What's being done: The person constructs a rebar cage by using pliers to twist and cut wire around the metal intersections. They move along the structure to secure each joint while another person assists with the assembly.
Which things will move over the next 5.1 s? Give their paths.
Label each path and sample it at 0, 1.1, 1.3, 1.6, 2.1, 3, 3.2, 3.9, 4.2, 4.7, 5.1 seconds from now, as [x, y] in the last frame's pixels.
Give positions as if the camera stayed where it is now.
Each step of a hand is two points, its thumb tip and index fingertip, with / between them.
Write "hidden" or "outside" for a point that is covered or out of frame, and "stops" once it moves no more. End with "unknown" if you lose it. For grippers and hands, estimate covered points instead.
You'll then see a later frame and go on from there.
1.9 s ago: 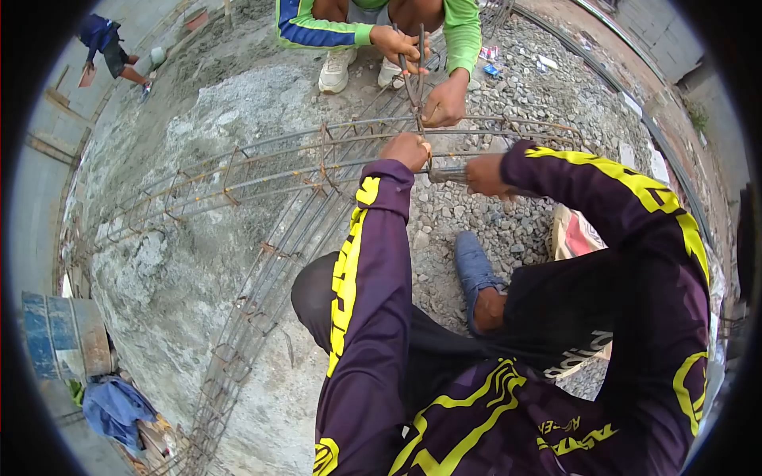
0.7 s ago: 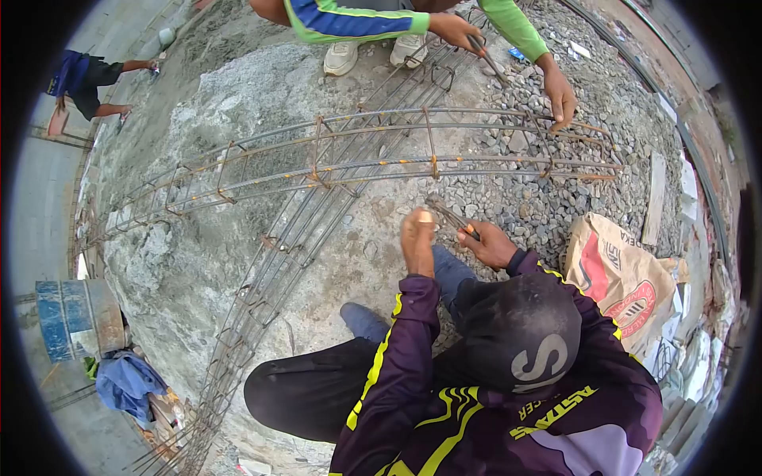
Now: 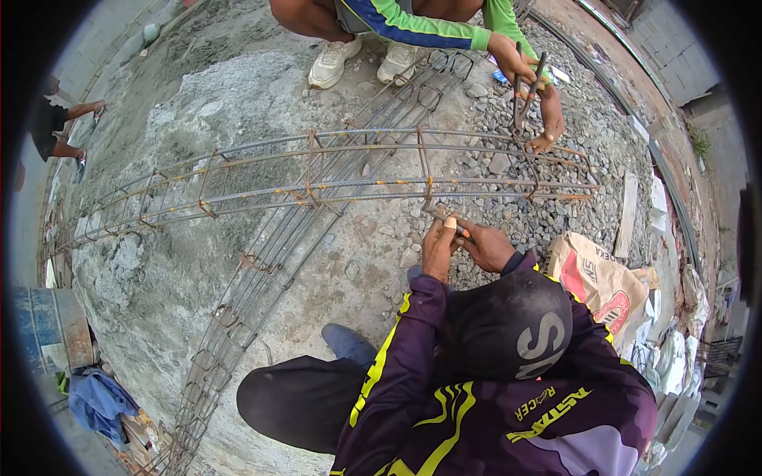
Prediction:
pliers with orange and black handles: [450, 223] [457, 202] [445, 232] [395, 244] [332, 248] [316, 239] [319, 235] [330, 236] [359, 240] [366, 226] [404, 244]
left hand: [450, 220]/[444, 207] [455, 209]/[473, 201] [455, 236]/[465, 233] [404, 239]/[405, 235] [344, 242]/[318, 231] [325, 229]/[317, 217] [331, 226]/[322, 216] [340, 225]/[332, 220] [349, 214]/[340, 210] [353, 204]/[360, 212] [379, 227]/[389, 216]
right hand: [465, 242]/[459, 218] [496, 200]/[502, 189] [471, 250]/[483, 255] [413, 271]/[416, 260] [338, 289]/[328, 277] [317, 279]/[315, 249] [318, 272]/[314, 247] [329, 268]/[326, 270] [357, 263]/[370, 271] [377, 252]/[386, 253] [414, 269]/[418, 270]

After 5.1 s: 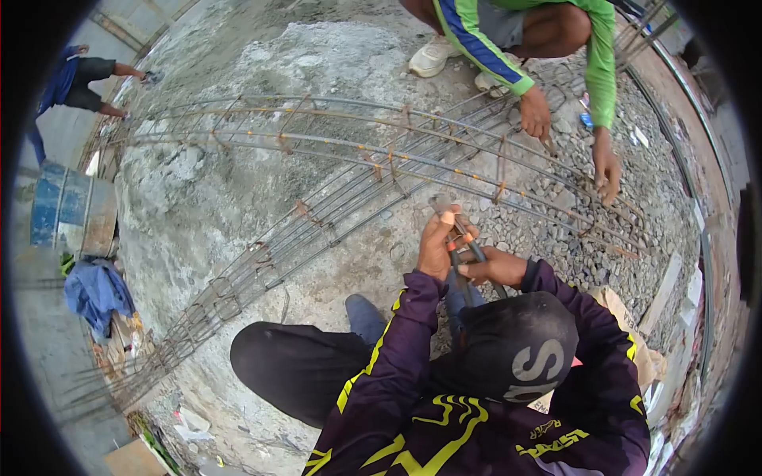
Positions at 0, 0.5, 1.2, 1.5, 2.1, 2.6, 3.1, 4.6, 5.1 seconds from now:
pliers with orange and black handles: [461, 238] [449, 165] [369, 135] [369, 132] [385, 138] [411, 142] [437, 164] [414, 152] [424, 170]
left hand: [444, 213]/[456, 208] [446, 157]/[463, 139] [380, 151]/[392, 121] [371, 149]/[381, 119] [381, 146]/[390, 120] [407, 145]/[415, 122] [439, 163]/[444, 148] [411, 149]/[420, 132] [403, 164]/[425, 164]
right hand: [462, 265]/[465, 268] [488, 170]/[484, 145] [395, 134]/[366, 96] [400, 137]/[369, 96] [408, 130]/[401, 108] [446, 128]/[428, 112] [475, 175]/[461, 156] [461, 160]/[433, 126] [460, 188]/[453, 166]

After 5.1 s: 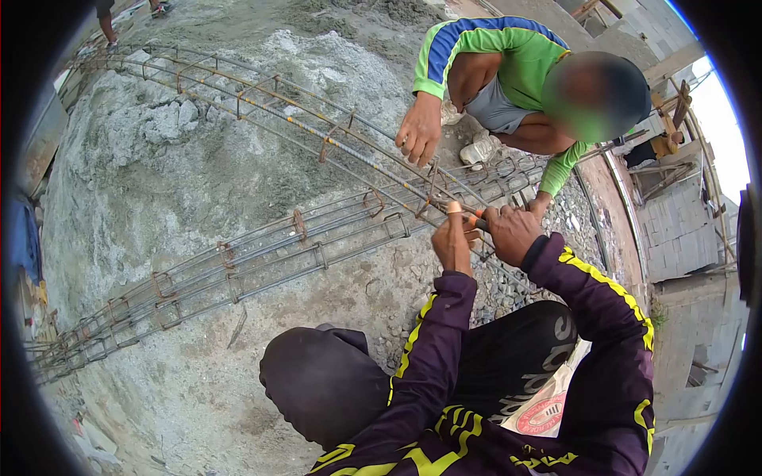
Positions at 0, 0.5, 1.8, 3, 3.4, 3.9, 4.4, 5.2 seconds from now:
pliers with orange and black handles: [472, 218] [450, 253] [563, 299] [488, 205] [500, 190] [501, 178] [487, 167] [425, 112]
long rebar cage with stirrups: [333, 138] [370, 160] [427, 196] [355, 120] [344, 119] [332, 105] [399, 154] [334, 111]
left hand: [454, 208]/[463, 212] [414, 195]/[420, 193] [439, 217]/[436, 196] [404, 129]/[377, 112] [392, 124]/[375, 112] [367, 123]/[340, 103] [311, 95]/[302, 109] [309, 97]/[306, 112]
right hand: [499, 238]/[497, 221] [463, 283]/[462, 266] [563, 309]/[558, 294] [505, 224]/[466, 202] [517, 211]/[484, 185] [509, 202]/[486, 176] [495, 197]/[466, 172] [473, 139]/[441, 99]

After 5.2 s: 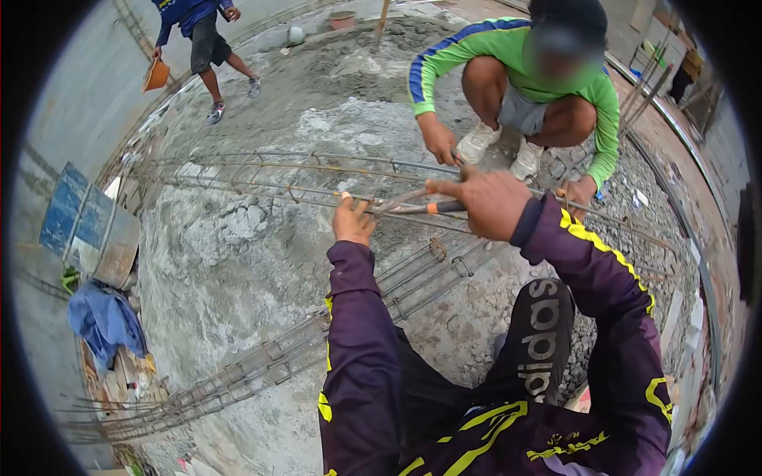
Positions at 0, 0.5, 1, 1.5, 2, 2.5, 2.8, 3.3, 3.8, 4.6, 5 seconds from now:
pliers with orange and black handles: [425, 201] [357, 162] [368, 186] [354, 186] [359, 193] [372, 180] [392, 170] [396, 182] [442, 197] [406, 252] [387, 267]
long rebar cage with stirrups: [375, 184] [344, 188] [342, 192] [338, 192] [347, 188] [333, 184] [344, 181] [346, 190] [357, 191] [376, 195] [383, 195]
left hand: [344, 195]/[350, 200] [339, 195]/[354, 203] [337, 196]/[355, 208] [332, 196]/[355, 207] [329, 197]/[354, 203] [332, 191]/[352, 200] [343, 191]/[358, 203] [343, 198]/[364, 202] [345, 196]/[361, 198] [355, 200]/[356, 209] [364, 204]/[366, 212]
right hand: [474, 209]/[435, 184] [370, 172]/[355, 161] [379, 167]/[371, 156] [359, 173]/[361, 159] [355, 171]/[359, 161] [380, 163]/[385, 155] [420, 152]/[411, 148] [418, 171]/[417, 166] [467, 197]/[457, 184] [413, 266]/[402, 260] [384, 287]/[374, 274]

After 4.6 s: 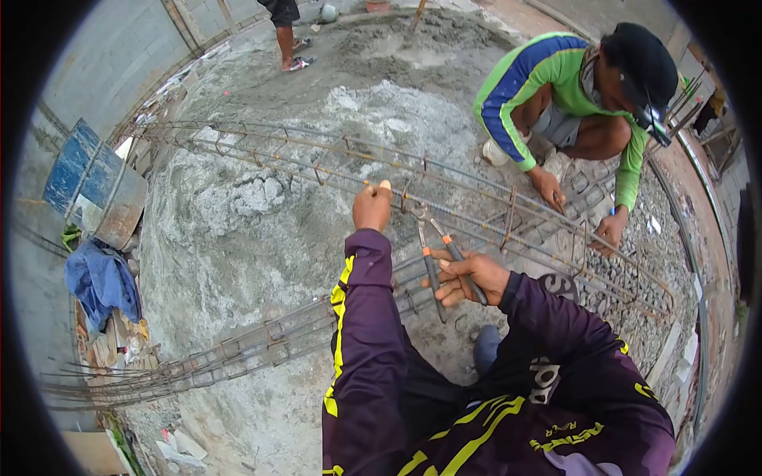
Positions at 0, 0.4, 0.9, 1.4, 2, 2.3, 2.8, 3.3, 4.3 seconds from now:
pliers with orange and black handles: [437, 248] [410, 260] [402, 256] [399, 258] [394, 261] [387, 255] [386, 238] [383, 235] [414, 252]
long rebar cage with stirrups: [405, 183] [412, 184] [416, 191] [414, 196] [404, 192] stops
left hand: [385, 186]/[384, 195] [394, 191]/[393, 200] [406, 197]/[401, 192] [404, 201]/[400, 190] [379, 214]/[374, 207] [402, 245]/[390, 230] [395, 247]/[388, 228] [395, 242]/[390, 224] [429, 250]/[420, 258]
right hand: [444, 263]/[430, 255] [406, 280]/[395, 265] [389, 278]/[383, 257] [387, 274]/[382, 255] [381, 279]/[381, 260] [367, 267]/[368, 257] [351, 268]/[369, 248] [353, 259]/[372, 246] [405, 273]/[402, 273]

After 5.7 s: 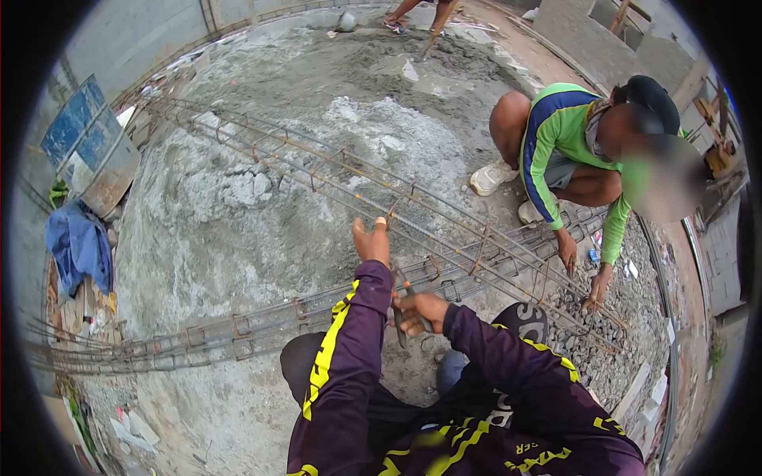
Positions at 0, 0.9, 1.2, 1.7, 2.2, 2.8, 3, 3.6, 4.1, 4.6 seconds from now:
pliers with orange and black handles: [404, 295] [463, 167] [445, 167] [435, 163] [437, 162] [438, 148] [427, 195] [466, 224] [560, 253] [546, 298]
long rebar cage with stirrups: [396, 208] [398, 201] [387, 194] [383, 193] [385, 194] [388, 190] [387, 188] [391, 202] [397, 211] [436, 234]
left hand: [379, 218]/[358, 217] [402, 208]/[395, 206] [396, 212]/[395, 205] [395, 212]/[394, 206] [399, 213]/[397, 207] [400, 216]/[397, 211] [398, 214]/[397, 207] [398, 211]/[400, 205] [409, 219]/[397, 201] [418, 253]/[423, 192]
right hand: [400, 304]/[393, 309] [470, 170]/[461, 158] [461, 165]/[443, 151] [459, 154]/[432, 143] [452, 149]/[449, 145] [426, 175]/[431, 168] [439, 212]/[452, 204] [469, 236]/[467, 234] [556, 268]/[548, 252] [551, 318]/[528, 299]

